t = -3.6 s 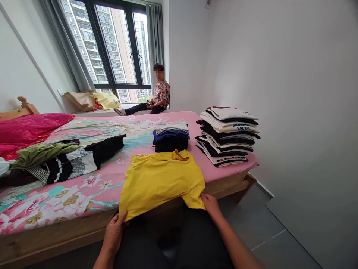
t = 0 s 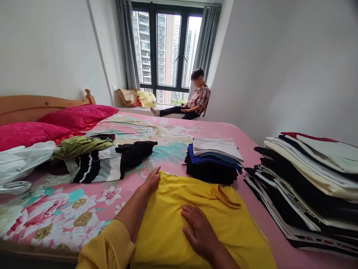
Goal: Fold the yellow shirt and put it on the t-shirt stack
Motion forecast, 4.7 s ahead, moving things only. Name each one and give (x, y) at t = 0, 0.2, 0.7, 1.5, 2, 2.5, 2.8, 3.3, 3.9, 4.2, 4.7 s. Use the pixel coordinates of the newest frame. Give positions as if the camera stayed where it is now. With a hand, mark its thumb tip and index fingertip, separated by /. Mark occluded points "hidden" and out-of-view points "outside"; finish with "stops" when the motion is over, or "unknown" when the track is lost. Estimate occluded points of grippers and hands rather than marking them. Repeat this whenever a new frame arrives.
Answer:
yellow shirt: (196, 223) (192, 217) (186, 212) (188, 210) (187, 210) (188, 213) (189, 212) (191, 214) (192, 223) (197, 225) (196, 226)
left hand: (161, 174)/(163, 168) (165, 172)/(163, 172) (165, 171)/(165, 171) (165, 169)/(165, 170) (163, 168)/(162, 172) (162, 171)/(162, 171) (163, 170)/(162, 171) (164, 170)/(162, 171) (161, 168)/(160, 169) (161, 202)/(154, 190) (158, 208)/(158, 208)
right hand: (187, 231)/(181, 214) (186, 228)/(182, 211) (187, 226)/(182, 209) (219, 177)/(220, 179) (209, 178)/(211, 175) (194, 186)/(194, 180) (200, 192)/(200, 184) (216, 205)/(220, 194) (230, 205)/(234, 196) stops

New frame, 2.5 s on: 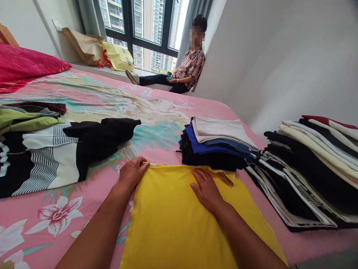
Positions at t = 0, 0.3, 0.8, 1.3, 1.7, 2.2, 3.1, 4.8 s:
yellow shirt: (190, 220) (191, 220) (193, 221) (194, 231) (204, 237) (203, 240) (198, 230) (191, 222)
left hand: (149, 164)/(148, 164) (150, 163)/(149, 164) (152, 162)/(149, 163) (148, 160)/(146, 162) (152, 221)/(139, 202) (148, 233)/(147, 227) (138, 218)/(134, 226) unknown
right hand: (195, 183)/(193, 173) (204, 191)/(201, 179) (223, 203)/(224, 188) (236, 202)/(238, 189) (238, 204)/(239, 190) (239, 205)/(240, 191) (235, 202)/(236, 189) (236, 203)/(237, 189)

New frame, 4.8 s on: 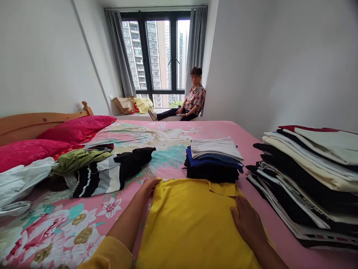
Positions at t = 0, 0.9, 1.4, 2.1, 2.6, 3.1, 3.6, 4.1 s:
yellow shirt: (196, 226) (196, 216) (197, 224) (201, 231) (205, 231) (208, 237) (207, 243) (208, 245)
right hand: (233, 209)/(237, 198) (233, 208)/(236, 198) (234, 207)/(236, 197) (236, 217)/(237, 205) (273, 256)/(271, 236) outside outside outside

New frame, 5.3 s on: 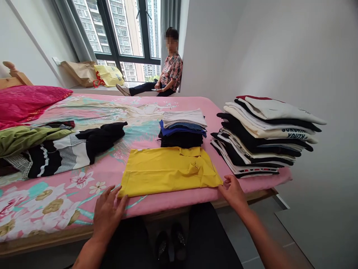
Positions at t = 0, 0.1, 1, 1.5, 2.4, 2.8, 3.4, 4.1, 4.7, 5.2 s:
left hand: (125, 195)/(121, 185) (131, 200)/(129, 187) (137, 201)/(134, 188) (137, 201)/(134, 187) (136, 201)/(135, 188) (129, 179)/(131, 172) (133, 177)/(130, 181) (129, 182)/(127, 188) (127, 184)/(124, 188) (126, 189)/(121, 197)
right hand: (220, 185)/(224, 177) (223, 189)/(224, 184) (218, 178)/(214, 179) (219, 183)/(217, 182) (225, 179)/(224, 178) (209, 172)/(206, 164) (207, 168)/(208, 171) (217, 182)/(221, 183) (222, 187)/(219, 183) (221, 185)/(218, 186)

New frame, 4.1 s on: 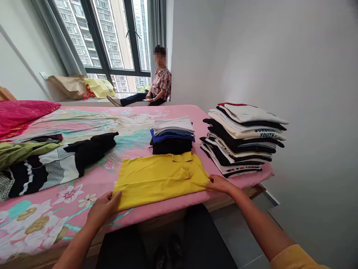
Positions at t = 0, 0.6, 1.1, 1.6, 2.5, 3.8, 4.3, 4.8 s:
left hand: (122, 192)/(119, 198) (120, 194)/(116, 199) (119, 198)/(113, 208) (114, 203)/(111, 211) (139, 194)/(139, 190) (196, 181)/(194, 172) (199, 170)/(198, 170) (199, 168)/(196, 166)
right hand: (207, 184)/(211, 184) (212, 188)/(209, 185) (211, 187)/(209, 188) (195, 183)/(191, 177) (223, 194)/(221, 188) (214, 192)/(210, 191) (214, 191)/(210, 191) (216, 191)/(215, 196)

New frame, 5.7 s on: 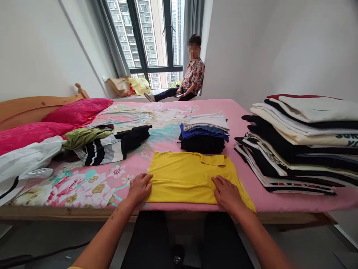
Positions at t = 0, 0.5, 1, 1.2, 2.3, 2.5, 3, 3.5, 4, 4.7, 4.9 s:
yellow shirt: (193, 178) (190, 179) (190, 177) (189, 176) (187, 179) (187, 183) (187, 185) (187, 187) (186, 186) (182, 193) (186, 194)
left hand: (149, 183)/(152, 176) (148, 183)/(146, 187) (147, 185)/(144, 185) (157, 191)/(157, 182) (142, 198)/(153, 188) (137, 204)/(150, 193) (157, 190)/(156, 178) (157, 162)/(160, 154) (150, 164)/(154, 165) (135, 187)/(140, 181) (135, 198)/(133, 196)
right hand: (217, 188)/(213, 178) (216, 188)/(212, 178) (215, 189)/(213, 177) (206, 203)/(201, 185) (251, 207)/(236, 193) (256, 216)/(237, 197) (220, 193)/(216, 182) (221, 168)/(215, 160) (227, 168)/(223, 164) (219, 191)/(213, 189) (189, 195)/(182, 194)

